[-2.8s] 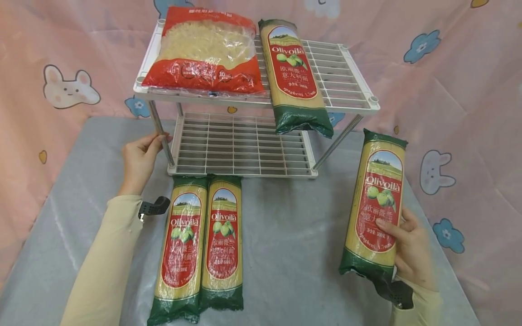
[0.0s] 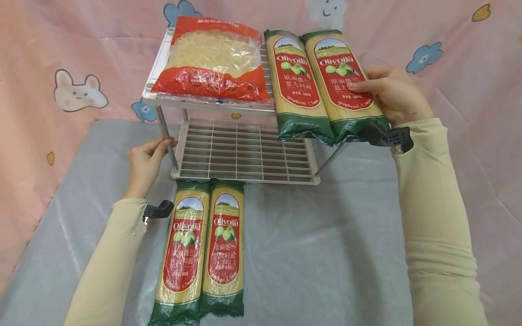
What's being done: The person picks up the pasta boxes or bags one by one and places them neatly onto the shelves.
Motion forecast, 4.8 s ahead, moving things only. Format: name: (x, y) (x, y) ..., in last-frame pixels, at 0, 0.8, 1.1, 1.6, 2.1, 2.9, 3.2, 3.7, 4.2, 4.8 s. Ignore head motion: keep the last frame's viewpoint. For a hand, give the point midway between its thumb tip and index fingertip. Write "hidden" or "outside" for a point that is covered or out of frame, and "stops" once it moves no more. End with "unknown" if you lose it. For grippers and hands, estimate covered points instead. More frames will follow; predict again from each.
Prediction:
right hand: (352, 82) (370, 92) (379, 106) (386, 134) (340, 179) (274, 225) (260, 234) (254, 240) (249, 245) (244, 252)

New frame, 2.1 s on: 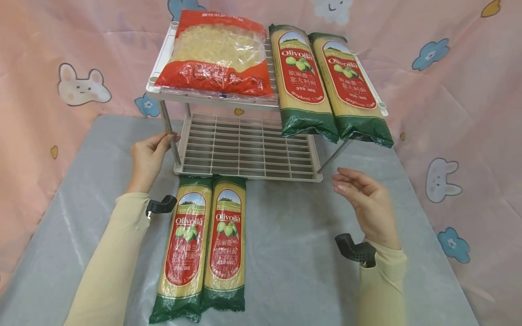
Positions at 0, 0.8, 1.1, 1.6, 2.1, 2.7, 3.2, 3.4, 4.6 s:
right hand: (343, 177) (276, 222) (262, 231) (256, 237) (251, 242) (246, 248) (242, 246) (240, 248) (237, 249)

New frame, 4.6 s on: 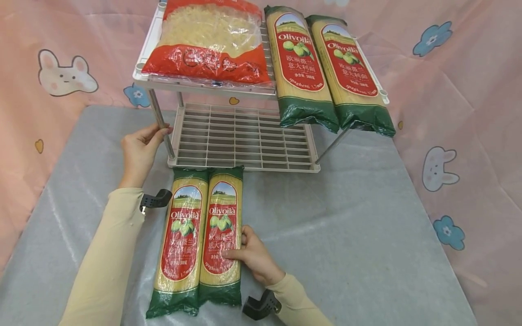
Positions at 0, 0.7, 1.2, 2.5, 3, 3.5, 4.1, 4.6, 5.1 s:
green and yellow spaghetti pack: (222, 235) (223, 236) (226, 237) (229, 203) (224, 179) (214, 160) (212, 149) stops
right hand: (235, 243) (236, 242) (239, 242) (243, 211) (237, 186) (228, 165) (226, 154) (226, 151) (229, 153)

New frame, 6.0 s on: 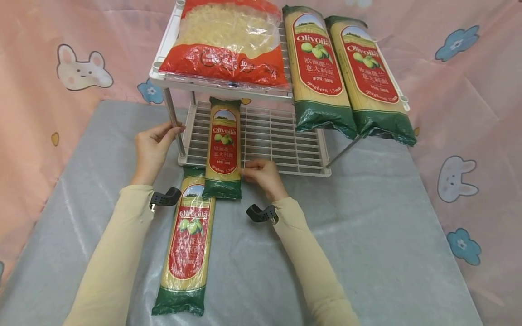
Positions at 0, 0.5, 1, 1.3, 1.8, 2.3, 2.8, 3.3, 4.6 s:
green and yellow spaghetti pack: (187, 239) (187, 239) (187, 239) (187, 239) (187, 240) (183, 241) (183, 241) (186, 243) (197, 256)
right hand: (250, 168) (249, 192) (235, 217) (221, 230) (213, 237) (206, 236) (200, 237) (201, 235) (207, 252)

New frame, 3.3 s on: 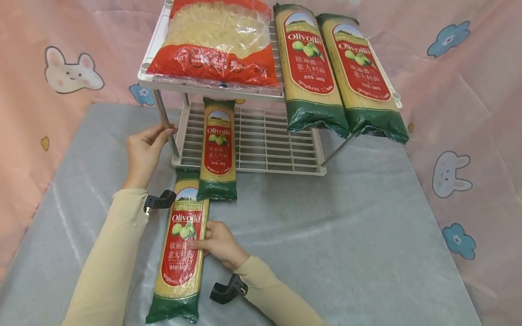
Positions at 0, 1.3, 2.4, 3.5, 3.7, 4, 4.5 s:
green and yellow spaghetti pack: (182, 245) (192, 258) (237, 251) (270, 184) (272, 171) (272, 157) (269, 148)
right hand: (197, 237) (203, 254) (248, 244) (282, 183) (284, 168) (282, 150) (281, 136)

